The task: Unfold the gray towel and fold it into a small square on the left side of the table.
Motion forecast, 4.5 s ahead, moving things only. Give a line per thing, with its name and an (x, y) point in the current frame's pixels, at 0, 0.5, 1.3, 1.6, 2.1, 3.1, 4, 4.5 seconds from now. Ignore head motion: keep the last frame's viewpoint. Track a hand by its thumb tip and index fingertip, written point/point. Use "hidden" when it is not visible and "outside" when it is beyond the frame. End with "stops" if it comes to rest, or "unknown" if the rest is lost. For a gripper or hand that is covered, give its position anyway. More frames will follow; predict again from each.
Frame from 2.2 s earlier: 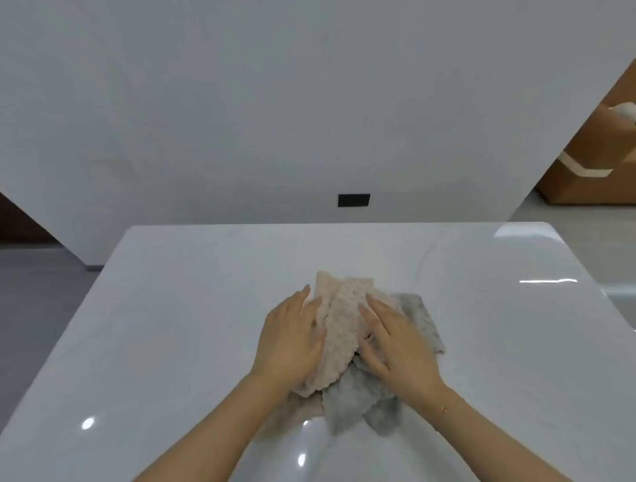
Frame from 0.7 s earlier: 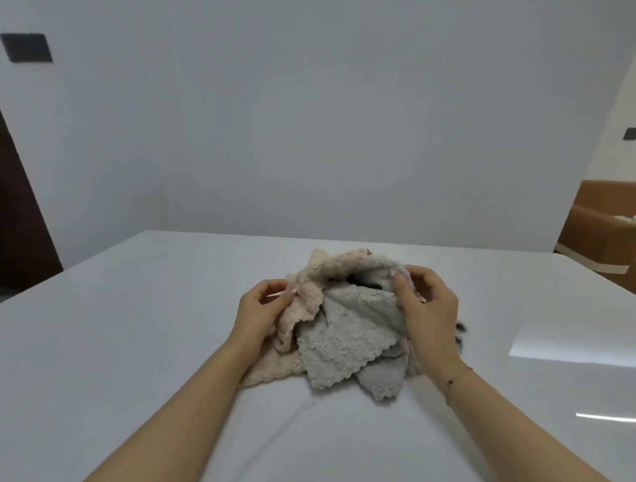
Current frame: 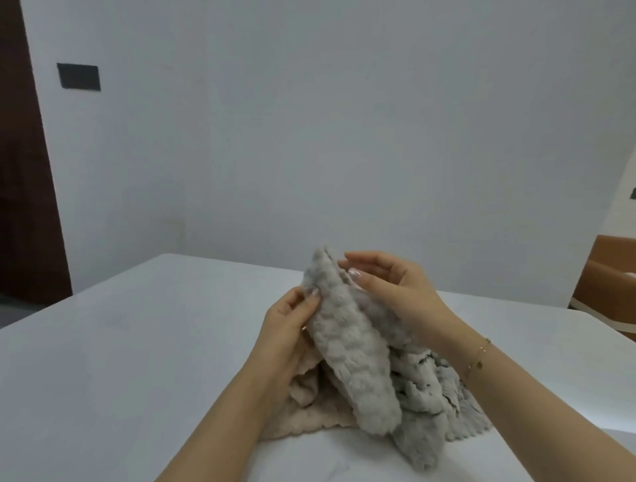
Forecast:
gray towel: (353, 333) (251, 370) (325, 384) (325, 387) (300, 392) (318, 387) (293, 445) (298, 449)
gray towel: (419, 412) (407, 423) (484, 373) (497, 369) (486, 367) stops
bunch of beige towels: (310, 398) (329, 366) (431, 324) (443, 322) stops
gray towel: (462, 407) (463, 369) (563, 384) (575, 380) (539, 388) stops
left hand: (322, 291)/(334, 288) (231, 310)/(212, 306) (316, 345)/(310, 313) (320, 348)/(316, 316) (300, 343)/(306, 324) (292, 421)/(287, 398) (171, 448)/(188, 436) (291, 379)/(289, 360)
right hand: (351, 275)/(344, 260) (305, 397)/(295, 337) (410, 330)/(412, 312) (417, 322)/(420, 306) (336, 381)/(345, 383) (344, 425)/(342, 412) (398, 473)/outside (357, 377)/(364, 368)

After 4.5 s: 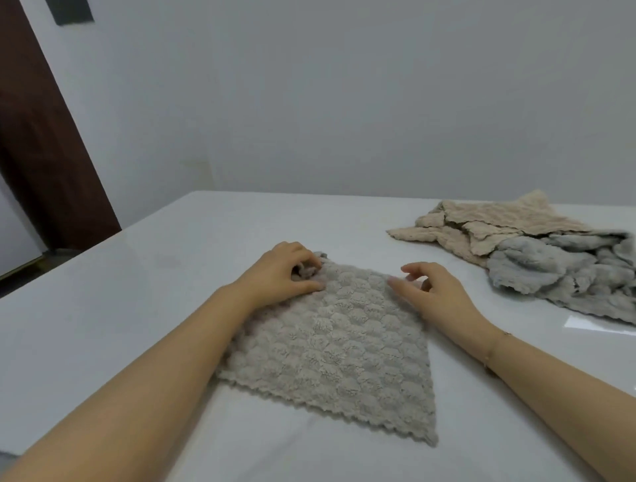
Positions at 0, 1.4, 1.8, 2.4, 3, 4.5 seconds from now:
gray towel: (336, 343) (313, 328) (303, 334) (297, 326) (318, 316) (314, 358)
left hand: (324, 284)/(320, 269) (242, 213)/(249, 218) (247, 228)/(256, 231) (243, 219)/(248, 222) (248, 210)/(255, 212) (205, 354)/(214, 329)
right hand: (390, 278)/(397, 272) (378, 299)/(372, 290) (345, 322)/(349, 307) (327, 369)/(337, 330) (404, 232)/(398, 237) (399, 410)/(399, 411)

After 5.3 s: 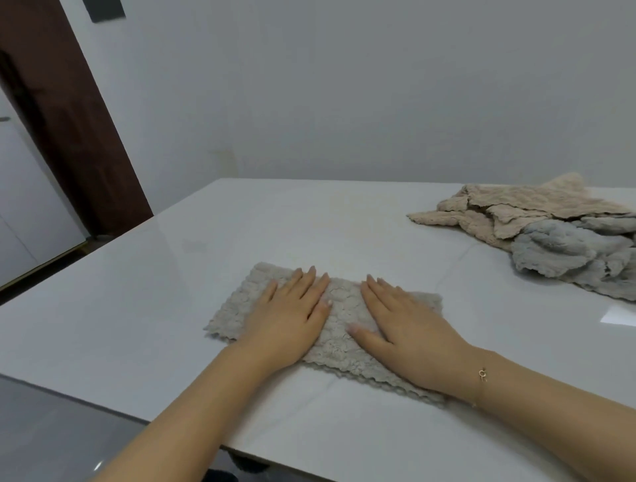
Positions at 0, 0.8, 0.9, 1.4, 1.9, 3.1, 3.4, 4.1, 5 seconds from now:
gray towel: (336, 328) (333, 326) (333, 326) (333, 326) (329, 319) (336, 286) (319, 290) (314, 296) (316, 299)
left hand: (327, 298)/(328, 268) (370, 296)/(369, 263) (363, 299)/(365, 271) (261, 271)/(258, 250) (463, 384)/(439, 348) (313, 245)/(316, 243) (291, 266)/(283, 254) (262, 257)/(263, 264) (345, 283)/(347, 257)
right hand: (348, 325)/(360, 276) (399, 343)/(409, 281) (400, 343)/(410, 280) (400, 338)/(407, 283) (462, 314)/(435, 297) (373, 235)/(377, 244) (320, 236)/(325, 246) (312, 252)/(323, 261) (361, 276)/(359, 267)

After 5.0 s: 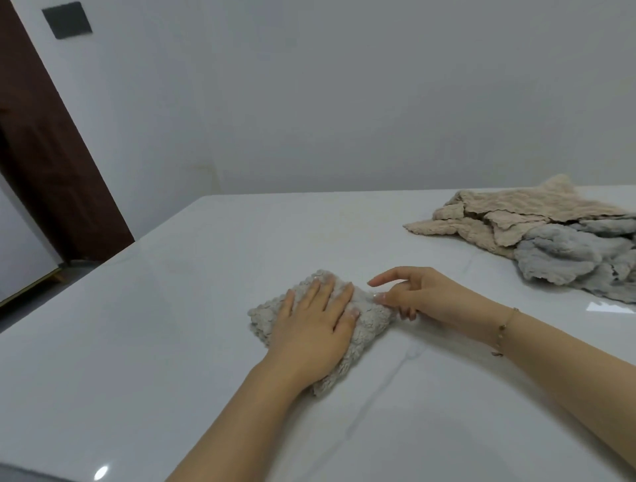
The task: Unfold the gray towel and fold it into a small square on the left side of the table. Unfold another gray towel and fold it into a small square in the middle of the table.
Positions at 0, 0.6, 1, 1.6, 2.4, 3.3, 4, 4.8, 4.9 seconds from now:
gray towel: (323, 326) (323, 326) (325, 323) (275, 264) (173, 251) (165, 258) stops
left hand: (354, 308)/(352, 278) (361, 316)/(346, 277) (261, 311)/(260, 299) (215, 273)/(219, 269) (117, 243)/(127, 246) (162, 253)/(154, 243) (181, 260)/(174, 235) (438, 262)/(424, 221) (453, 268)/(437, 230)
right hand: (371, 300)/(367, 288) (378, 310)/(382, 295) (348, 286)/(384, 298) (282, 259)/(287, 230) (184, 238)/(202, 234) (185, 238)/(202, 237) (212, 252)/(223, 223) (478, 266)/(477, 243) (501, 270)/(498, 247)

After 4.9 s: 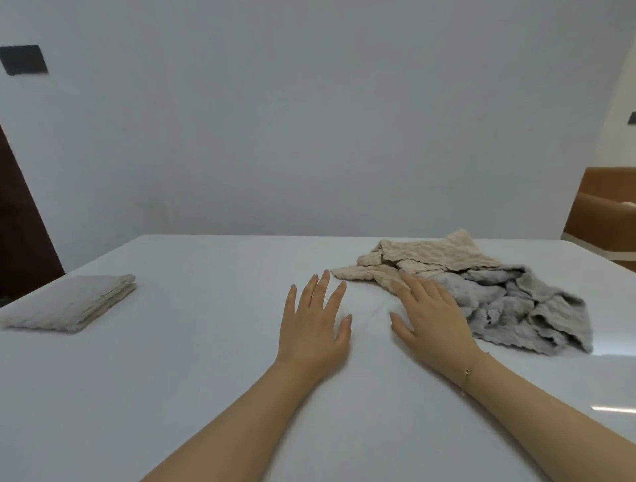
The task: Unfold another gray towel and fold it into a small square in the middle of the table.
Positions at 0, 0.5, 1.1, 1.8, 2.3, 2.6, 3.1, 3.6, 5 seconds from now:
gray towel: (465, 295) (454, 297) (408, 314) (360, 336) (345, 340) (338, 331) (304, 319) (276, 318) (304, 323)
bunch of beige towels: (417, 258) (417, 258) (400, 277) (388, 296) (383, 305) (385, 304) (404, 304) (447, 275) (447, 275)
left hand: (348, 313)/(343, 277) (333, 314)/(332, 287) (332, 302)/(339, 304) (318, 320)/(330, 325) (281, 325)/(292, 334) (267, 316)/(276, 321) (222, 302)/(208, 309) (291, 301)/(283, 285) (282, 326)/(281, 315)
right hand: (395, 315)/(398, 294) (440, 309)/(442, 306) (403, 308)/(398, 300) (373, 299)/(366, 300) (316, 298)/(340, 310) (338, 290)/(357, 294) (362, 280)/(380, 291) (333, 322)/(334, 302) (361, 320)/(349, 308)

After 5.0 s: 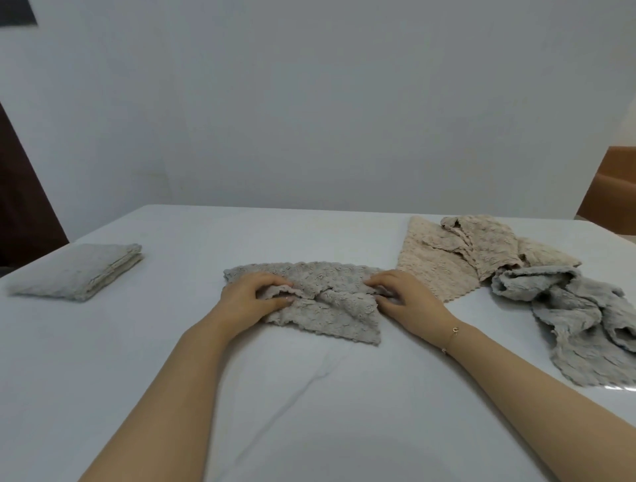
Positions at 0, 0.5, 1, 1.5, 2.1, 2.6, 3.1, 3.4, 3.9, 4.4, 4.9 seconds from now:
gray towel: (313, 298) (316, 328) (295, 344) (291, 333) (299, 338) (294, 331) (286, 326) (277, 323) (292, 353) (296, 356) (302, 356)
left hand: (296, 300)/(295, 289) (279, 320)/(270, 325) (241, 290)/(236, 297) (206, 254)/(211, 252) (204, 263)/(202, 257) (213, 289)/(198, 300) (216, 346)/(199, 350) (192, 330)/(187, 339) (203, 454)/(212, 415) (191, 405)/(193, 415) (220, 310)/(208, 332)
right hand: (376, 297)/(364, 283) (369, 303)/(372, 306) (375, 294)/(372, 297) (346, 253)/(346, 260) (338, 254)/(343, 259) (328, 293)/(321, 288) (337, 386)/(326, 362) (351, 351)/(348, 355) (367, 346)/(360, 331) (379, 357)/(370, 341) (379, 329)/(369, 316)

